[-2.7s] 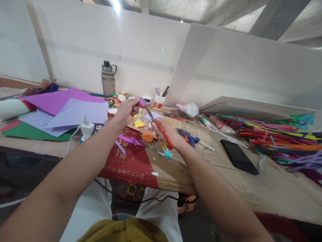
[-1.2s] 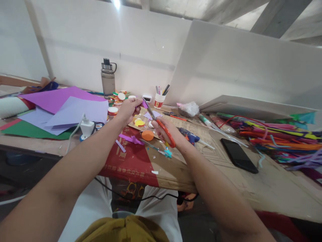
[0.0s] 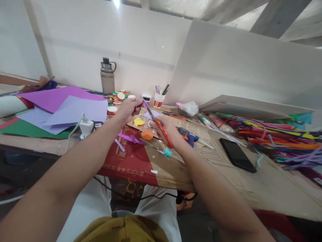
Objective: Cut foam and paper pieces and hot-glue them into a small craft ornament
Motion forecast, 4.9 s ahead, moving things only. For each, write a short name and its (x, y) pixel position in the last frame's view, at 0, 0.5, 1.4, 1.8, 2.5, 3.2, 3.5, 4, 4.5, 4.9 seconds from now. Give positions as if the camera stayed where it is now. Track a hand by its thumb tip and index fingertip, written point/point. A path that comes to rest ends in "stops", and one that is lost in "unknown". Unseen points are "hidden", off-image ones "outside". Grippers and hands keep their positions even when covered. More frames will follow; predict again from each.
red and yellow scissors: (157, 123) (157, 124) (175, 112) (174, 112) (174, 112) (159, 122) (159, 121) (160, 119) stops
small purple paper piece: (145, 105) (145, 105) (159, 113) (157, 117) (151, 104) (145, 103) (146, 104) (147, 104) (153, 105) (154, 106)
left hand: (144, 100)/(142, 104) (144, 101)/(142, 104) (158, 113)/(152, 114) (161, 113)/(159, 117) (150, 104)/(146, 103) (145, 103)/(142, 104) (145, 102)/(142, 105) (146, 101)/(142, 103) (154, 109)/(151, 110) (156, 111)/(150, 112)
right hand: (149, 122)/(152, 126) (149, 122)/(152, 126) (162, 111)/(167, 111) (161, 113)/(167, 109) (161, 113)/(165, 105) (151, 123)/(154, 124) (151, 123)/(154, 125) (152, 120)/(155, 122) unknown

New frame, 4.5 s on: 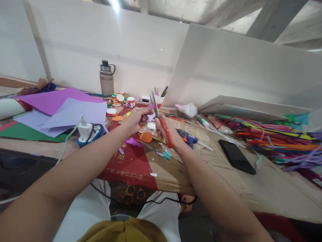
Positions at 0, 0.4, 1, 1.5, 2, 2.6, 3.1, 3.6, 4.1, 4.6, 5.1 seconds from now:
red and yellow scissors: (159, 121) (160, 120) (161, 121) (165, 127) (163, 131) (164, 138) stops
small purple paper piece: (152, 107) (153, 108) (153, 108) (150, 107) (143, 105) (140, 105) (138, 103) (142, 106) (143, 108) (143, 109) (144, 110)
orange foam circle: (146, 137) (146, 137) (146, 137) (146, 137) (146, 137) (146, 137) (146, 137) (146, 137) (145, 137) (148, 121) (152, 115)
yellow foam circle: (139, 124) (139, 124) (139, 124) (139, 124) (139, 124) (139, 124) (139, 112) (138, 125) stops
left hand: (153, 111)/(150, 112) (155, 113)/(149, 114) (155, 114)/(150, 115) (151, 111)/(147, 112) (141, 104)/(139, 106) (139, 105)/(136, 106) (137, 100)/(134, 102) (142, 105)/(138, 107) (143, 116)/(140, 118) (141, 110)/(140, 112) (144, 111)/(144, 106)

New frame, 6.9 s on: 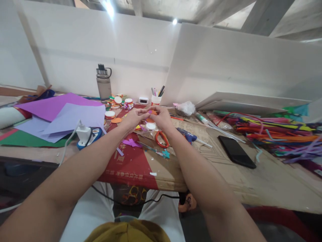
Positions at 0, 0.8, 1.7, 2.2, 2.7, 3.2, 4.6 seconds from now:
red and yellow scissors: (163, 136) (163, 136) (163, 136) (160, 134) (159, 118) (156, 121) (165, 128)
orange foam circle: (149, 111) (147, 115) (142, 113) (141, 115) (141, 113) (140, 110) (141, 112)
left hand: (151, 114)/(150, 114) (148, 116)/(143, 114) (143, 110)/(142, 110) (143, 111)/(140, 111) (143, 110)/(140, 109) (142, 107)/(141, 105) (145, 110)/(145, 107)
right hand: (149, 115)/(147, 111) (156, 107)/(158, 108) (150, 130)/(150, 132) (161, 136)/(163, 131) (160, 123)/(158, 106) (151, 123)/(152, 116) (161, 124)/(163, 127)

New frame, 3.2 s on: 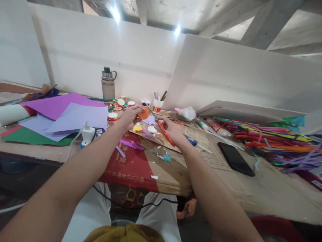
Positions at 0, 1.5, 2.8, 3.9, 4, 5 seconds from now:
red and yellow scissors: (160, 125) (168, 131) (166, 137) stops
orange foam circle: (144, 113) (145, 115) (147, 120) (157, 125) (157, 126) (143, 116)
left hand: (146, 110)/(145, 108) (148, 113)/(148, 110) (149, 116)/(148, 117) (160, 122)/(157, 121) (161, 124)/(158, 122) (145, 116)/(143, 113)
right hand: (154, 126)/(155, 119) (163, 128)/(165, 131) (152, 138)/(151, 137) (162, 120)/(162, 115) (162, 120)/(162, 115) (163, 126)/(162, 123)

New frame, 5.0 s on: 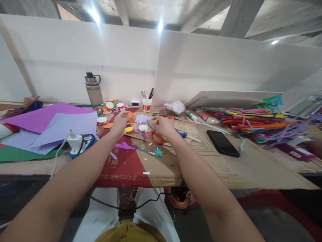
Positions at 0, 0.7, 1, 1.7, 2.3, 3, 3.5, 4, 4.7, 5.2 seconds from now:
orange foam circle: (131, 118) (135, 122) (135, 121) (134, 120) (131, 120) (134, 121) (134, 120) (136, 120) (138, 122) (138, 122)
blue hot glue gun: (181, 134) (176, 139) (174, 141) (178, 137) (165, 108) (158, 115) (155, 118) (156, 118) (153, 120) (153, 120)
left hand: (133, 117)/(131, 114) (136, 123)/(137, 122) (135, 122)/(136, 121) (134, 121)/(135, 120) (134, 118)/(132, 118) (136, 119)/(136, 119) (135, 119)/(136, 118) (138, 120)/(138, 118) stops
right hand: (152, 124)/(151, 121) (150, 121)/(151, 120) (168, 127)/(170, 124) (177, 137)/(180, 137) (162, 115)/(167, 113) (156, 123)/(155, 118) (153, 123)/(153, 119) (154, 123)/(153, 119) (151, 126)/(151, 119) (151, 125)/(151, 119)

